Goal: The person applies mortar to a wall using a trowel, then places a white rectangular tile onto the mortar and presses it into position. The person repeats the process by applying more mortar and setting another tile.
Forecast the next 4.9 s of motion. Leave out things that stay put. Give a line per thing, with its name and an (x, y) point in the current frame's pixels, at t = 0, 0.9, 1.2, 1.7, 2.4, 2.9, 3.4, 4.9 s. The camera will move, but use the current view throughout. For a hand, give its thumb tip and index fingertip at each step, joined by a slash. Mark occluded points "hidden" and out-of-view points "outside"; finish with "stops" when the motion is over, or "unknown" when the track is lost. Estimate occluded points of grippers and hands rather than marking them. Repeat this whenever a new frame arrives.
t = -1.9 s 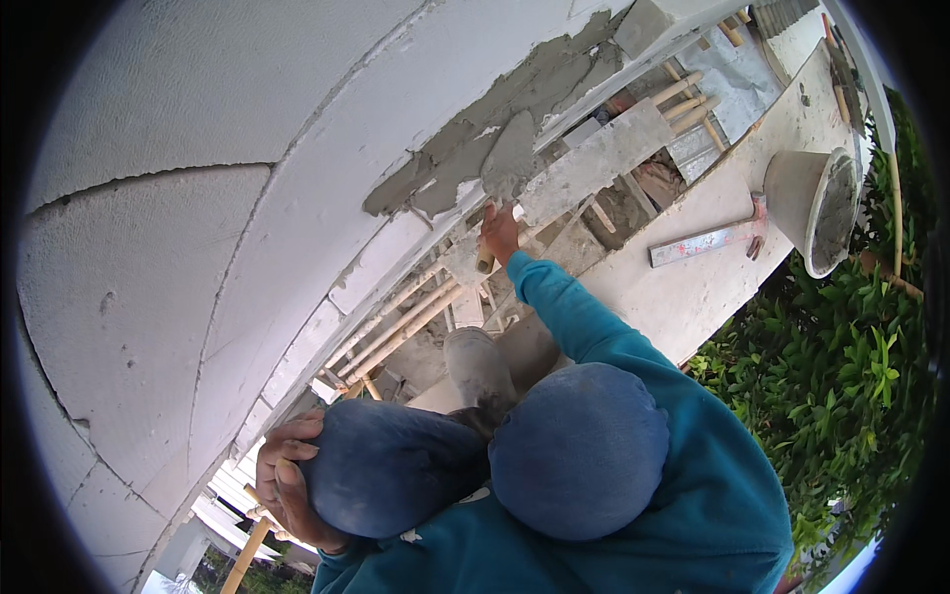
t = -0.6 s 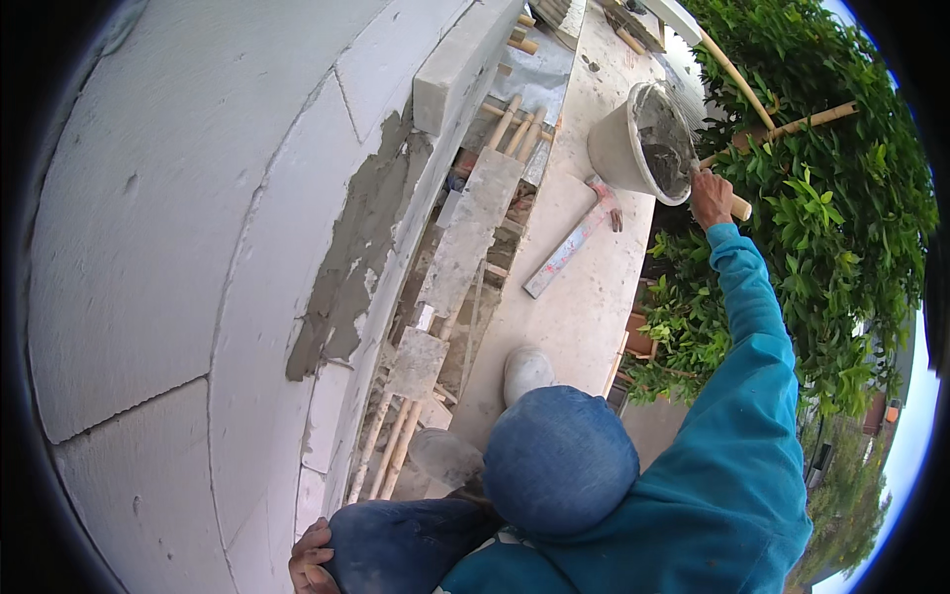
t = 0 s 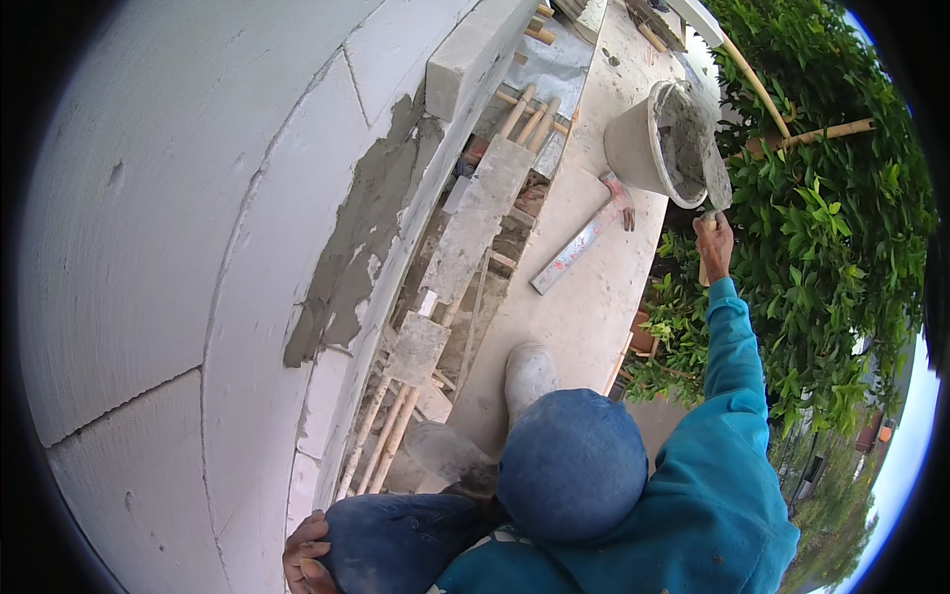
wooden-handled mortar trowel: (717, 193) (467, 113) (498, 94) (495, 94) (430, 255) (425, 271) (442, 248) (470, 171)
left hand: (313, 569)/(310, 541) (322, 583)/(341, 567) (318, 585)/(339, 572) (317, 581)/(339, 569) (326, 589)/(345, 568) outside/(348, 581) outside/(347, 575) (310, 588)/(330, 576)
right hand: (697, 220)/(702, 221) (481, 146)/(496, 150) (509, 122)/(517, 128) (513, 122)/(522, 125) (466, 273)/(469, 264) (442, 268)/(459, 259) (459, 243)/(465, 226) (482, 178)/(501, 169)

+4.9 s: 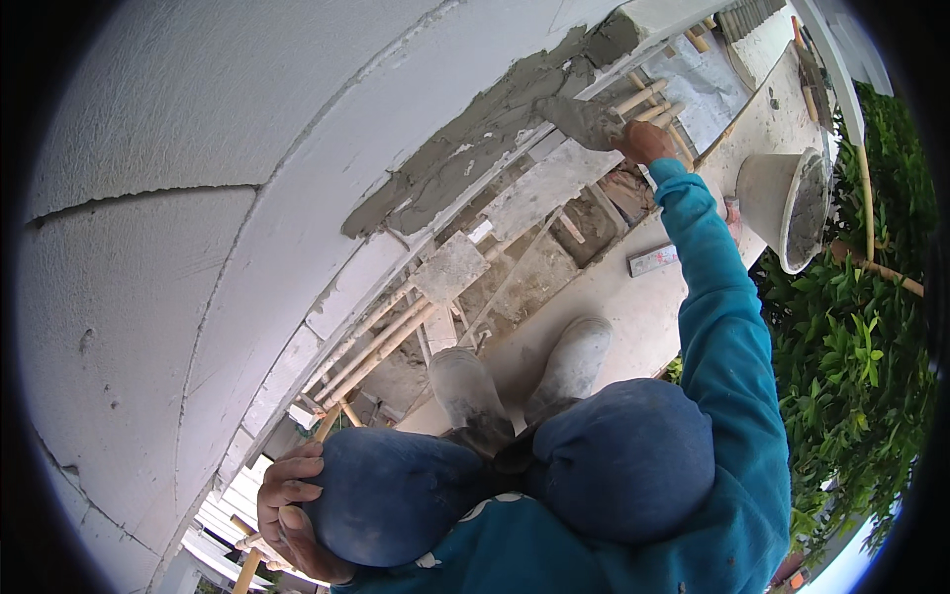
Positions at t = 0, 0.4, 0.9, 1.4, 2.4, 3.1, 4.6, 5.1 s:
wooden-handled mortar trowel: (597, 128) (643, 114) (752, 266) (840, 452) (800, 218) stops
white rectangular lightweight concrete block: (831, 67) (831, 67) (831, 67) (831, 67) (831, 67) (831, 67) (853, 52) (886, 122)
left hand: (284, 505)/(310, 495) (304, 463)/(333, 464) (327, 482)/(352, 481) (403, 490)/(390, 476) (782, 80)/(728, 83) (795, 10)/outside unknown
right hand: (612, 140)/(631, 141) (663, 146)/(682, 152) (739, 362)/(747, 341) (791, 542)/(804, 510) (842, 352)/(826, 338) (860, 173)/(846, 178) (845, 96)/(830, 100) (906, 216)/(887, 199)

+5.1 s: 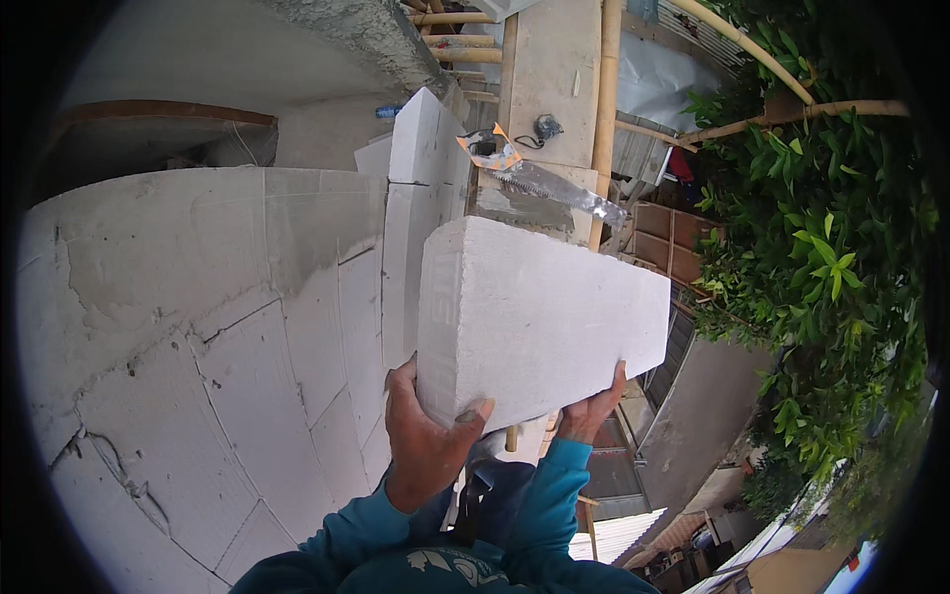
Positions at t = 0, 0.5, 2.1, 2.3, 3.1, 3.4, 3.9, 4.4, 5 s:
white rectangular lightweight concrete block: (534, 319) (601, 505) (495, 534) (486, 528) (437, 476) (438, 452) (433, 432) (425, 425) (421, 432)
left hand: (476, 407)/(427, 369) (293, 589)/(261, 580) unknown
right hand: (624, 365)/(608, 341) (644, 561)/(646, 534) (497, 550)/(516, 533) (480, 540)/(503, 525) (426, 488)/(453, 476) (426, 466)/(453, 452) (427, 431)/(443, 417) (418, 421)/(440, 402) (414, 417)/(420, 409)

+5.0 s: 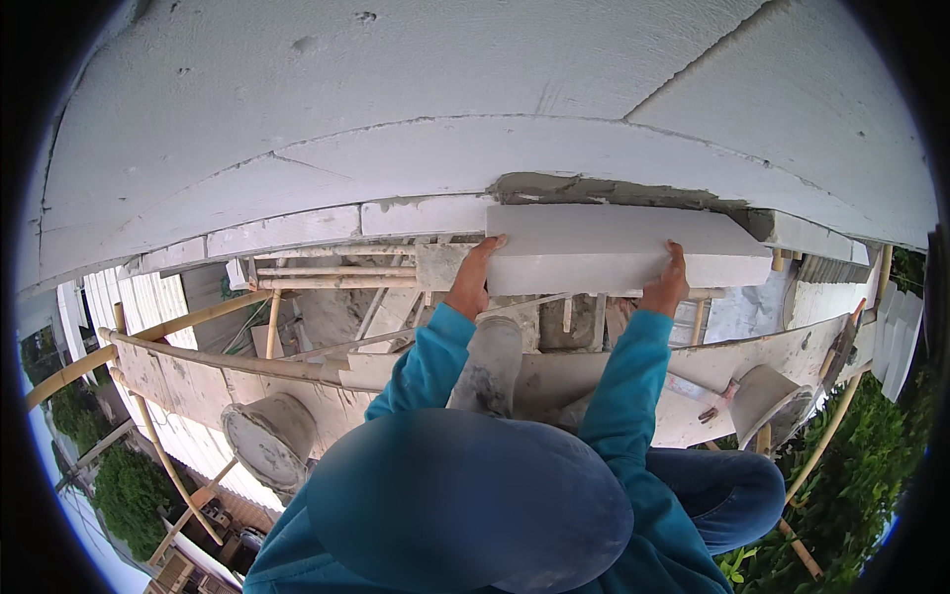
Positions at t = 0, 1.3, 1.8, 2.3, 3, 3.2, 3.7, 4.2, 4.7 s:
white rectangular lightweight concrete block: (620, 248) (633, 228) (633, 202) (606, 209) (614, 208) (608, 203) (622, 216) stops
left hand: (502, 237)/(510, 238) (477, 188)/(491, 199) (472, 180)/(485, 191) (488, 212)/(478, 203) (461, 187)/(476, 194) (454, 192)/(473, 205) (467, 193)/(481, 200) (476, 195)/(491, 197) (487, 233)/(475, 193)
right hand: (671, 240)/(667, 245) (656, 201)/(666, 246) (662, 209)/(675, 235) (667, 221)/(674, 235) (667, 202)/(677, 240) (664, 200)/(675, 240) (684, 202)/(697, 250) (678, 193)/(703, 250) (678, 194)/(695, 241)

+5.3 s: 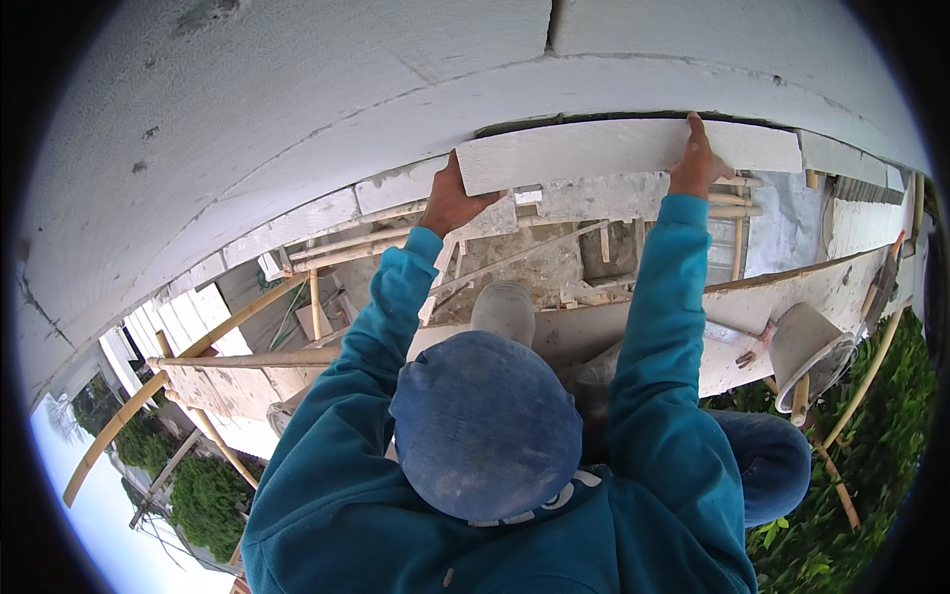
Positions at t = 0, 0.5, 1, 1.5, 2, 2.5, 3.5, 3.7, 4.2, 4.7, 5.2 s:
wooden-handled mortar trowel: (805, 379) (805, 379) (805, 379) (805, 379) (805, 379) (805, 379) (805, 379) (805, 379) (805, 379) (815, 389) (793, 458)
white rectangular lightweight concrete block: (631, 150) (640, 158) (638, 166) (635, 206) (655, 293) (694, 395) (715, 399) (708, 395) (771, 420) (733, 394) (758, 405)
left hand: (504, 191)/(481, 156) (494, 198)/(488, 172) (478, 154)/(497, 156) (459, 193)/(478, 189) (371, 265)/(398, 255) outside/(442, 531) outside outside/(712, 559) outside/(640, 523) outside/(544, 511) outside/(649, 513)
right hand: (685, 115)/(718, 168) (698, 117)/(727, 169) (699, 129)/(722, 174) (708, 196)/(716, 225) (730, 321)/(720, 315) (734, 409)/(705, 369) (726, 397)/(707, 351) (724, 394)/(699, 348) (781, 419)/(772, 432) (764, 414)/(767, 418) (703, 495)/(736, 481)

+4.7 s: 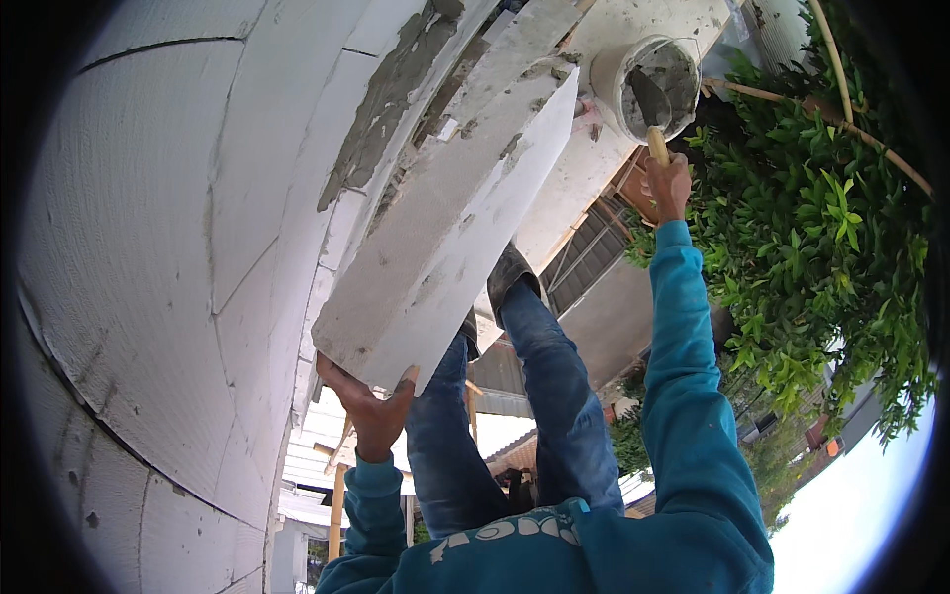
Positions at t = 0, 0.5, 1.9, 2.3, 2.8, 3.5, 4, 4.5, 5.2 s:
wooden-handled mortar trowel: (652, 110) (651, 187) (397, 452) (377, 467) (373, 440) (369, 446) (367, 451) (371, 465) (315, 492)
white rectangular lightweight concrete block: (450, 230) (451, 229) (454, 251) (482, 231) (484, 230) (493, 226) (489, 235) (461, 265) (503, 211)
left hand: (407, 377)/(326, 337) (406, 370)/(321, 328) (430, 360)/(361, 326) (439, 359)/(368, 328) (447, 359)/(380, 322) (446, 354)/(380, 314) (448, 355)/(380, 317) (443, 352)/(375, 315) (435, 355)/(368, 317)
right hand: (646, 159)/(663, 156) (627, 259)/(653, 230) (498, 534)/(516, 484) (500, 524)/(515, 474) (498, 496)/(504, 444) (492, 499)/(504, 444) (497, 486)/(503, 441) (527, 474)/(539, 426) (507, 457)/(510, 421)

